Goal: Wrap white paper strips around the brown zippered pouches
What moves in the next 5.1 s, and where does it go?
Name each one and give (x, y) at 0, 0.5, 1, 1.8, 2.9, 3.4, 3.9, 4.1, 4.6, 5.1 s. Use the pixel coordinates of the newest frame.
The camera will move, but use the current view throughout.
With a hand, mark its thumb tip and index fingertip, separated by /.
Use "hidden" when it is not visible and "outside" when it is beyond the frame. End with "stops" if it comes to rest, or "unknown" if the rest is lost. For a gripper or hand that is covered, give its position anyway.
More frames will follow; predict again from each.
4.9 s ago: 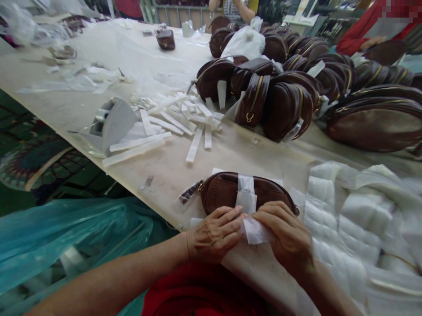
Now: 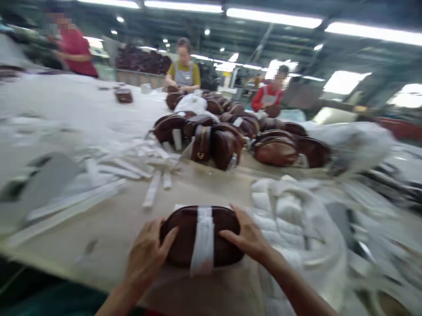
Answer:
brown zippered pouch: (202, 237) (270, 206) outside stops
brown zippered pouch: (276, 152) (276, 152) (276, 152) (276, 151) (214, 239) (216, 239) (186, 231) (183, 230) (211, 234) (217, 236)
long white paper strip: (204, 239) (264, 206) outside stops
short white paper strip: (152, 189) (152, 189) (152, 189) (152, 189) (152, 189) (152, 189) (156, 183) (159, 178) (214, 207) (218, 217)
left hand: (173, 229)/(169, 221) (257, 205)/(253, 181) (246, 193)/(247, 192) (242, 190)/(245, 192) (214, 234)/(204, 237) (216, 230)/(205, 225) (221, 226)/(207, 226) (221, 223)/(206, 228) (207, 234)/(205, 225) (209, 232)/(211, 217)
right hand: (223, 231)/(228, 207) (340, 232)/(342, 202) (364, 180)/(358, 180) (295, 146)/(287, 148) (232, 251)/(222, 234) (226, 217)/(224, 206) (151, 196)/(142, 200) (158, 197)/(151, 198) (238, 214)/(233, 207) (240, 225)/(231, 222)

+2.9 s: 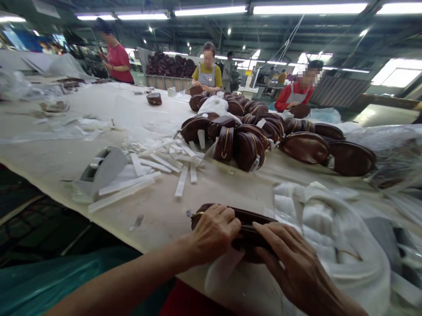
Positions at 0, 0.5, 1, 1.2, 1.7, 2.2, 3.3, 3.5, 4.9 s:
brown zippered pouch: (243, 233) (243, 233) (210, 223) (208, 221) (238, 226) (246, 229) stops
short white paper strip: (181, 180) (181, 180) (184, 178) (186, 174) (239, 205) (243, 215) (242, 221) (242, 220) (239, 220)
long white paper strip: hidden hidden hidden hidden hidden hidden hidden (297, 226) (292, 250)
left hand: (243, 228)/(234, 229) (243, 226)/(232, 219) (246, 223)/(232, 221) (247, 221)/(232, 222) (236, 227)/(235, 219) (240, 226)/(241, 212) (252, 225)/(247, 211) (250, 224)/(247, 211) (247, 224)/(244, 210)
right hand: (263, 244)/(253, 228) (256, 214)/(253, 204) (182, 189)/(174, 192) (188, 190)/(182, 191) (267, 212)/(262, 206) (269, 223)/(260, 219) (278, 232)/(274, 221) (284, 217)/(283, 215) (409, 293)/(406, 300)

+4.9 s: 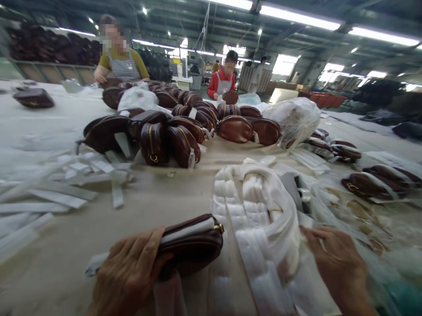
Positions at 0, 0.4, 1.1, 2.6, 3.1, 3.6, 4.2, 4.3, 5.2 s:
brown zippered pouch: (173, 252) (172, 251) (164, 257) (164, 282) (161, 248) (174, 233) (173, 238) (174, 237) (167, 242)
short white paper strip: (177, 234) (175, 238) (169, 239) (174, 233) (178, 198) hidden hidden hidden hidden
long white paper strip: (221, 250) (217, 207) (219, 223) (103, 222) (120, 198) (153, 198) (151, 195) (154, 194) (156, 213)
left hand: (168, 248)/(164, 230) (164, 252)/(161, 232) (160, 253)/(157, 232) (147, 249)/(153, 229) (159, 210)/(163, 207) (170, 207)/(172, 208) (170, 209)/(169, 208) (170, 209)/(166, 208) (159, 215)/(165, 215)
right hand: (304, 232)/(305, 235) (216, 202)/(216, 209) (214, 206)/(216, 201) unknown

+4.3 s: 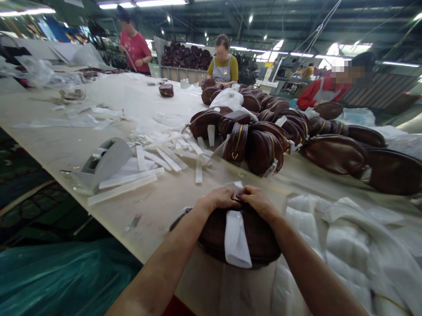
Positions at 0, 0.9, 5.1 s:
long white paper strip: (235, 188) (240, 208) (246, 228)
left hand: (239, 207)/(232, 203) (232, 208)/(235, 211) (228, 255)/(251, 258)
right hand: (237, 196)/(237, 195) (236, 212)/(235, 214) outside

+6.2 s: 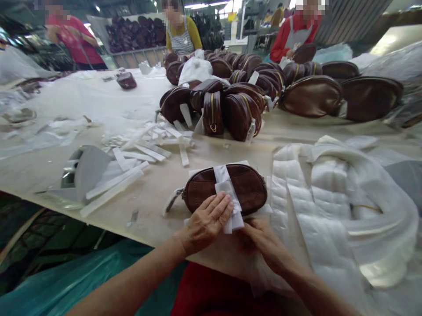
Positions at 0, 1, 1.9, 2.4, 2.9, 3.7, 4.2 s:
short white paper strip: (236, 163) (229, 165) (230, 166) (230, 166) (230, 169) (202, 170) (196, 173)
long white paper strip: (224, 183) (223, 186) (227, 194) (233, 233) (238, 237) (224, 191) (224, 185)
white paper strip: (254, 213) (190, 223) stops
left hand: (224, 218)/(234, 207) (222, 225)/(231, 215) (230, 218)/(232, 212) (229, 219)/(234, 213) (229, 218)/(234, 212) (227, 211)/(229, 208) (230, 202)/(229, 196)
right hand: (237, 225)/(239, 234) (240, 223)/(229, 222) (262, 253)/(243, 244) (252, 280)/(236, 275) unknown

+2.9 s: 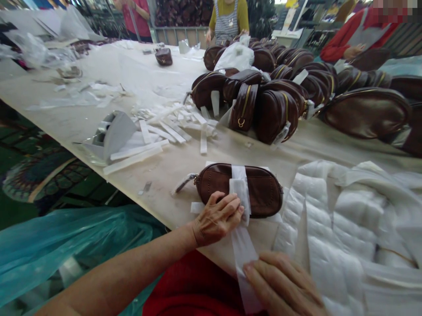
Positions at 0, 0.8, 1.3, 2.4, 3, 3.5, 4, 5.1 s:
brown zippered pouch: (239, 190) (235, 188) (236, 190) (230, 188) (236, 190) (235, 191) (235, 190) (238, 188)
short white paper strip: (251, 168) (221, 162) (214, 163) hidden hidden (225, 163) (215, 163) hidden
long white paper strip: (243, 237) (238, 188) (239, 183) (241, 190) (241, 190) (240, 186) (239, 186) (240, 190)
left hand: (237, 216)/(243, 212) (238, 209)/(240, 207) (242, 201)/(242, 195) (238, 200)/(241, 192) (242, 199)/(241, 194) (241, 202)/(242, 193) (240, 203)/(241, 196) (229, 194)/(228, 196)

